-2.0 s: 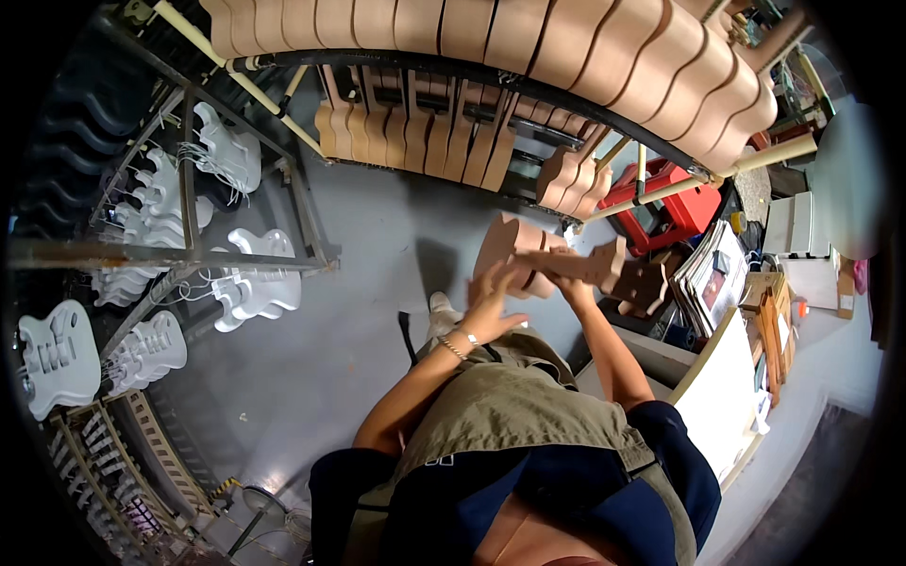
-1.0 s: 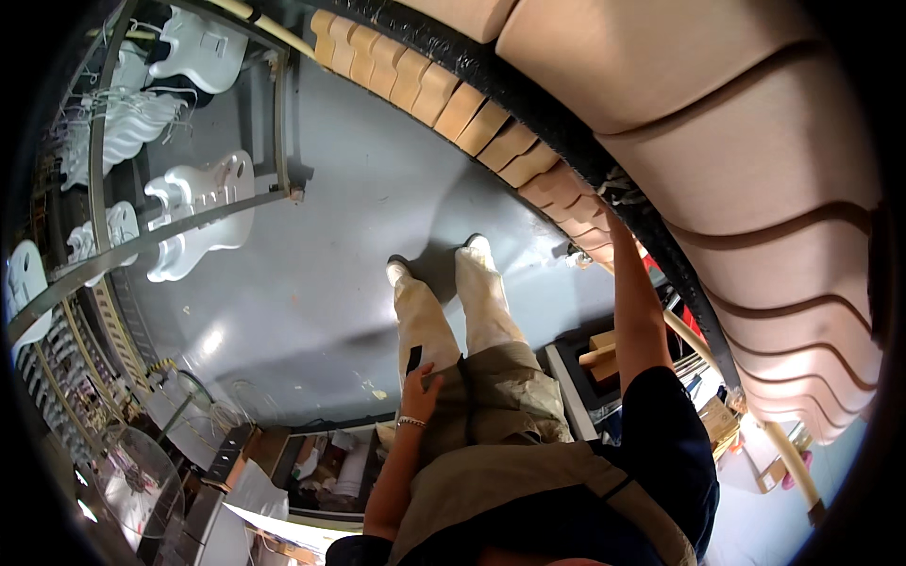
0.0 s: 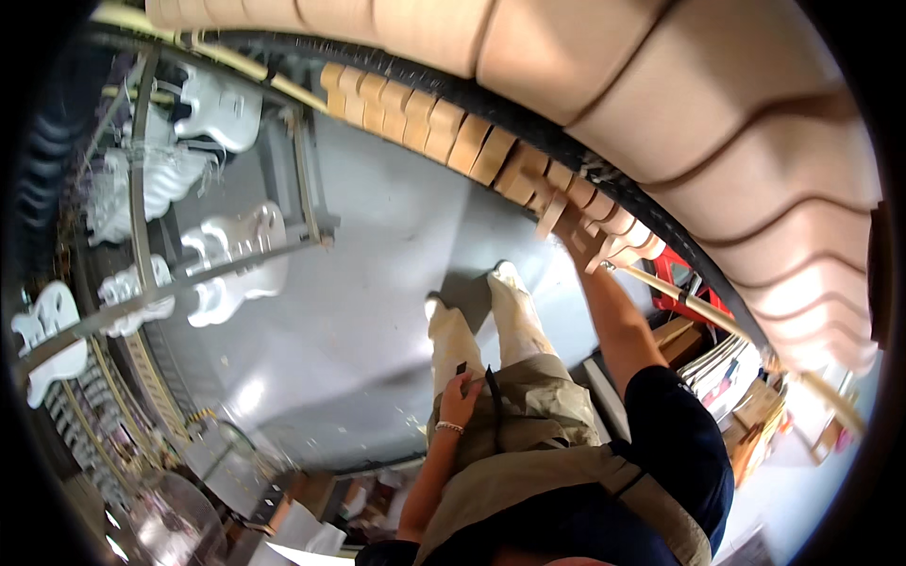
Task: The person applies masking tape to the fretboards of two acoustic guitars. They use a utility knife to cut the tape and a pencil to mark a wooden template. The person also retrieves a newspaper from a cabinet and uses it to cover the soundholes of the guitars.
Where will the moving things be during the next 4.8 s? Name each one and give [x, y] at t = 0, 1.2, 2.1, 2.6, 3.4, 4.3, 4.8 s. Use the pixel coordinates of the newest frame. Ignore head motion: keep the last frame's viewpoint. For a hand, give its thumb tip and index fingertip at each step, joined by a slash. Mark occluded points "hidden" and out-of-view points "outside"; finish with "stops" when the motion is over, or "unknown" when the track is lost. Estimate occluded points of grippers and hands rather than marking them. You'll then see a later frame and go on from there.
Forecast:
small wooden acoustic guitar: [566, 212] [588, 553] [614, 551] [603, 542] stops
small wooden acoustic guitar: [535, 187] [593, 557] [606, 552] [598, 564] stops
left hand: [477, 383]/[468, 372] [542, 543]/[538, 551] [562, 545]/[558, 557] [567, 535]/[560, 545] outside [619, 521]/[631, 515] [616, 522]/[633, 532]
right hand: [561, 182]/[558, 171] [510, 558]/[515, 549] [549, 546]/[543, 543] [548, 562]/[546, 560] outside outside [503, 563]/outside

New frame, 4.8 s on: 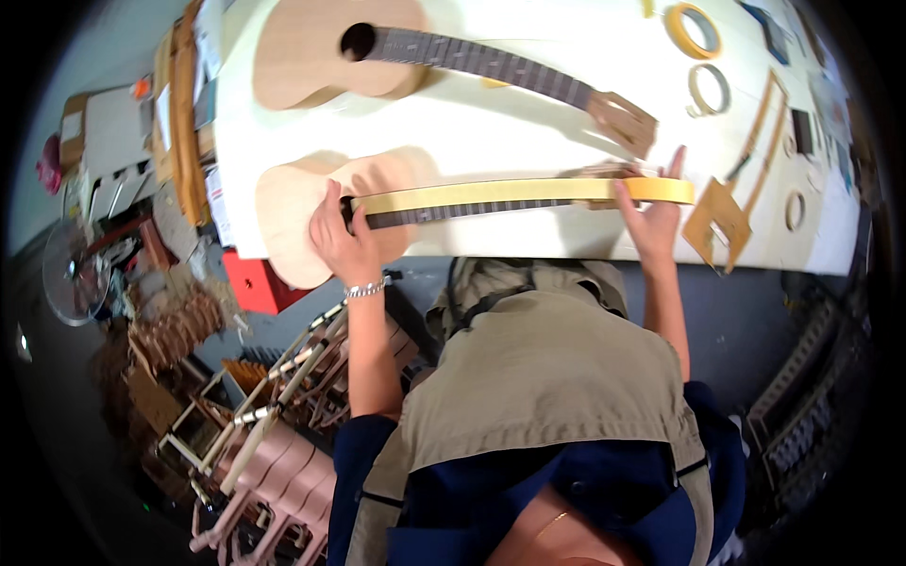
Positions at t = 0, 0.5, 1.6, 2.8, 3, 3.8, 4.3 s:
yellow masking tape roll: [660, 190] [653, 195] [648, 183] [681, 194] [667, 191] [656, 183] [654, 184]
yellow-handled knife: [495, 82] [495, 82] [554, 193] [544, 219] stops
left hand: [369, 205]/[327, 180] [556, 220]/[548, 166] [562, 197]/[542, 157] [370, 211]/[365, 216] [372, 200]/[361, 199] [426, 230]/[379, 194] [539, 225]/[531, 204]
right hand: [618, 184]/[683, 152] [608, 181]/[652, 151] [598, 172]/[615, 148] [703, 196]/[704, 158] [621, 179]/[675, 141] [613, 172]/[681, 143] [605, 172]/[657, 141]

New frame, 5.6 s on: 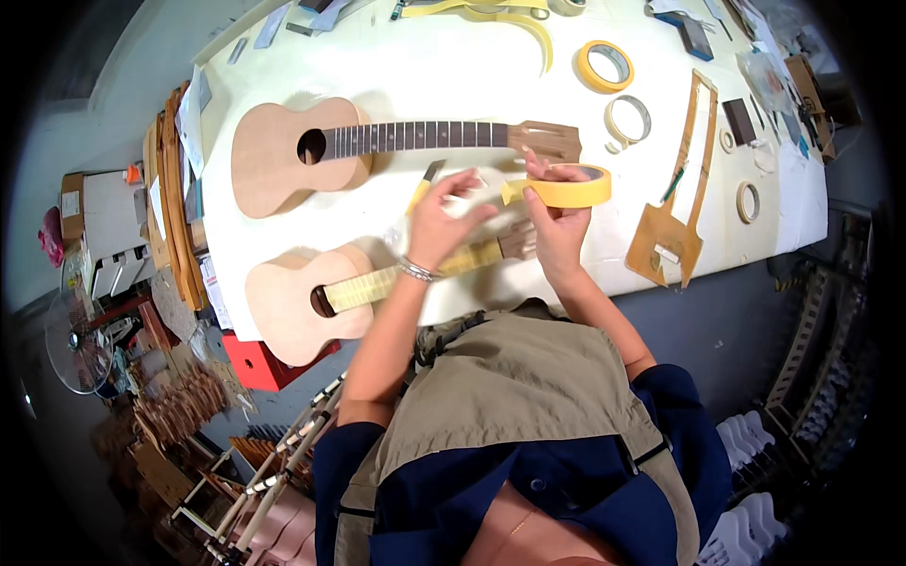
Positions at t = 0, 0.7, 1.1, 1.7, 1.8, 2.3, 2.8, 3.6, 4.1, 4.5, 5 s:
yellow masking tape roll: [569, 185] [617, 153] [625, 158] [608, 158] [609, 156] [606, 156] [586, 176] [621, 159] [607, 150] [603, 152] [596, 155]
yellow-handled knife: [423, 187] [423, 187] [423, 187] [423, 187] [423, 187] [484, 163] [501, 156] [460, 179] stops
left hand: [484, 202]/[471, 179] [321, 147]/[313, 136] [320, 147]/[284, 125] [516, 192]/[496, 135] [537, 209]/[535, 159] [479, 172]/[467, 156] [501, 159]/[488, 132] [363, 172]/[357, 175] [331, 155]/[325, 154] [342, 177]/[308, 144] [513, 207]/[522, 164]
right hand: [529, 193]/[550, 165] [582, 148]/[629, 110] [584, 149]/[640, 122] [569, 144]/[629, 127] [569, 142]/[624, 128] [564, 142]/[567, 141] [539, 166]/[542, 144] [655, 166]/[646, 131] [567, 143]/[626, 108] [562, 140]/[625, 121] [552, 141]/[609, 118]

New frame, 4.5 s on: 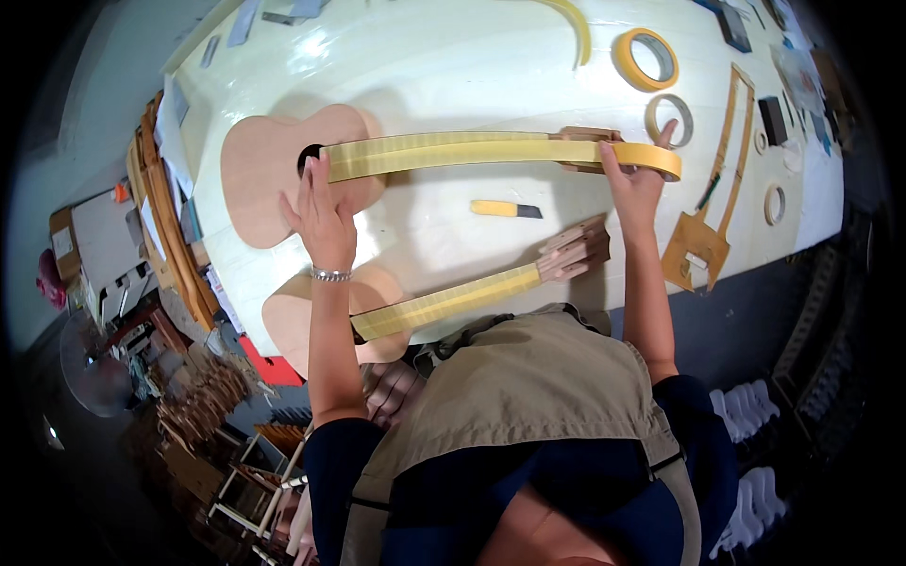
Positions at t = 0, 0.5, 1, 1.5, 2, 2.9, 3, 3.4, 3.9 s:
small wooden acoustic guitar: [347, 160] [347, 160] [347, 160] [347, 160] [347, 160] [351, 182] [349, 188] [361, 191] [382, 203]
yellow masking tape roll: [646, 160] [638, 163] [635, 165] [619, 212] [552, 59] [545, 64] stops
yellow-handled knife: [505, 209] [505, 209] [546, 173] [542, 160] [528, 178] [504, 208] stops
left hand: [354, 190]/[310, 159] [548, 215]/[559, 171] [537, 174]/[520, 151] [535, 165]/[522, 136] [543, 197]/[538, 155] [425, 161]/[417, 128] [423, 160]/[417, 135] [404, 117]/[394, 99] [240, 65]/[217, 65]
right hand: [604, 147]/[671, 126] [592, 145]/[655, 123] [590, 145]/[648, 122] [564, 203]/[574, 179] [545, 99]/[546, 71] [558, 168]/[557, 155] [558, 170]/[557, 158] [565, 168]/[562, 161] [581, 175]/[577, 169]

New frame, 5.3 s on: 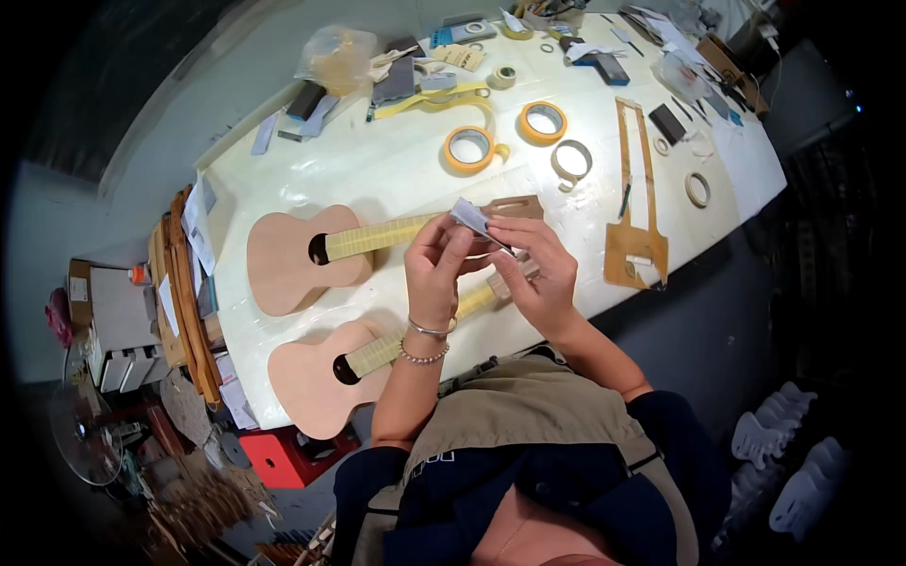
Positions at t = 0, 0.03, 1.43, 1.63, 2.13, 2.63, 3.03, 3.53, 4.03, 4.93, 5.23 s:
folded gray sandpaper: [473, 219] [476, 227] [471, 307] [468, 302] [435, 249] [345, 251] [340, 262] [327, 252] [405, 201] [379, 239] [367, 380]
yellow tape scraps: hidden hidden hidden hidden hidden hidden hidden hidden [345, 254] [308, 275] [302, 361]
left hand: [464, 231]/[469, 212] [467, 237]/[472, 218] [443, 291]/[453, 291] [437, 284]/[453, 283] [400, 280]/[426, 280] [315, 247]/[289, 236] [315, 248]/[288, 237] [314, 250]/[293, 239] [339, 246]/[340, 252] [304, 288]/[308, 280] [304, 372]/[304, 361]
right hand: [487, 260]/[495, 231] [494, 264]/[500, 238] [475, 333]/[471, 298] [471, 342]/[478, 283] [440, 268]/[442, 247] [374, 257]/[351, 248] [365, 262]/[347, 254] [359, 245]/[342, 242] [423, 209]/[412, 198] [407, 252]/[383, 243] [394, 372]/[370, 372]

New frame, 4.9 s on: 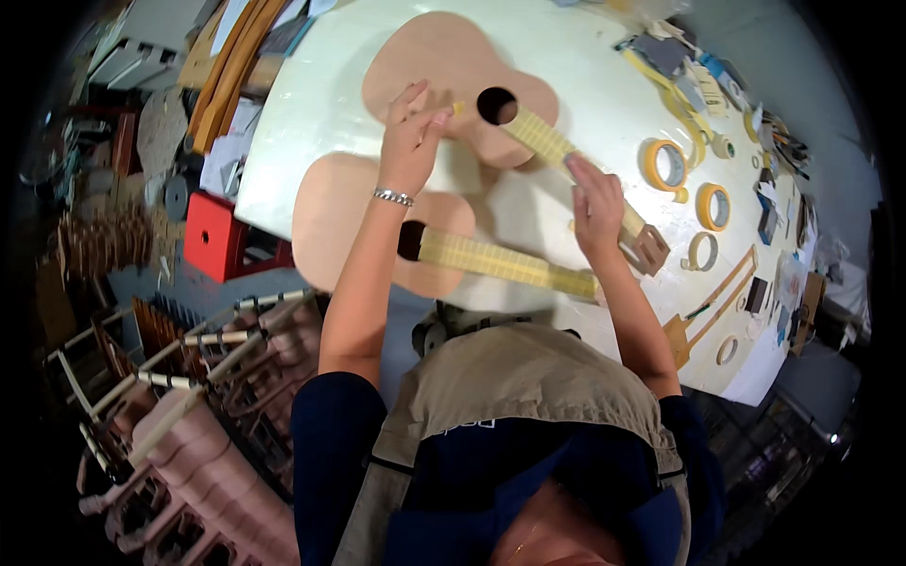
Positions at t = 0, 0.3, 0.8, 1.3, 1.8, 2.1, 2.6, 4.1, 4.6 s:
folded gray sandpaper: [572, 160] [428, 263] [418, 233] [496, 219] [560, 187] [604, 87] [595, 89] stops
yellow tape scraps: [456, 109] [365, 187] [368, 182] [418, 229] [402, 239] [272, 245] hidden hidden hidden
left hand: [441, 118]/[447, 113] [359, 203]/[363, 187] [365, 203]/[370, 184] [407, 228]/[405, 228] [393, 245]/[389, 245] [269, 247]/[271, 249] [257, 206]/[253, 221] [635, 440]/[650, 435] [629, 411]/[635, 404]
right hand: [570, 188]/[566, 164] [451, 273]/[428, 255] [442, 252]/[426, 233] [509, 244]/[491, 224] [568, 199]/[563, 178] [612, 96]/[625, 76] [632, 233]/[647, 215] [574, 440]/[576, 438] [596, 409]/[598, 407]

